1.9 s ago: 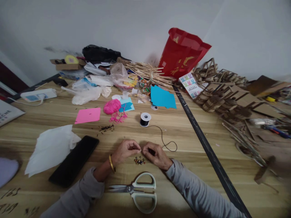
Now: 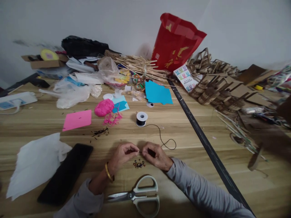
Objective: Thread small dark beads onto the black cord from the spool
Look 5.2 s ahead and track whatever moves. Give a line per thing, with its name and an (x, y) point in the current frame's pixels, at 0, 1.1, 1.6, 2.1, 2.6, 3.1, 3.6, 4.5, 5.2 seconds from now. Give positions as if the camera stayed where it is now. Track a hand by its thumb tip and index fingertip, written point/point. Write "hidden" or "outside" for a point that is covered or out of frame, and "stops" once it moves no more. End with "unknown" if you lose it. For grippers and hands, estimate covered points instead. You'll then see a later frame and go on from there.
right hand: (143, 153)/(144, 155) (143, 153)/(142, 154) (144, 151)/(144, 153) (143, 155)/(143, 156) (143, 155)/(143, 156) (142, 155)/(143, 156) (141, 157)/(143, 156) (141, 160)/(143, 158) (144, 157)/(146, 159)

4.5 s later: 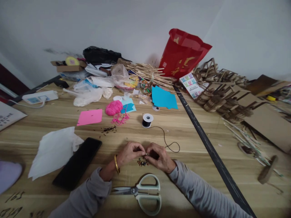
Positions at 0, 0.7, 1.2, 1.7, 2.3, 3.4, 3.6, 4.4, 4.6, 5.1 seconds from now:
small dark bead: hidden hidden hidden hidden hidden (141, 158) (143, 151) (145, 149) stops
left hand: (146, 154)/(145, 155) (145, 154)/(144, 154) (145, 153)/(144, 153) (145, 151)/(144, 152) (145, 152)/(144, 152) (141, 158)/(142, 161) (142, 154)/(143, 154) (145, 152)/(145, 150) stops
right hand: (145, 157)/(148, 155) (149, 154)/(150, 156) (146, 156)/(147, 154) (147, 153)/(148, 153) (148, 150)/(148, 152) (149, 150)/(148, 150) (149, 149)/(149, 150) (150, 151)/(150, 153) stops

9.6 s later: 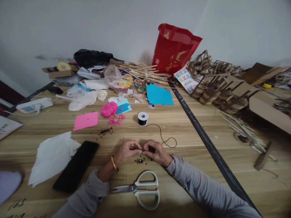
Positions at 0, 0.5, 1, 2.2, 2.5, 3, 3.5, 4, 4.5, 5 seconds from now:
left hand: (142, 152)/(141, 151) (142, 151)/(141, 152) (141, 151)/(140, 151) (141, 151)/(140, 152) (140, 151)/(140, 152) (140, 151)/(139, 152) (140, 149)/(139, 150) (143, 149)/(141, 153) stops
right hand: (142, 153)/(144, 151) (143, 152)/(143, 151) (150, 150)/(148, 146) (149, 150)/(150, 149) (140, 154)/(142, 152) (141, 153)/(142, 153) (143, 151)/(143, 152) stops

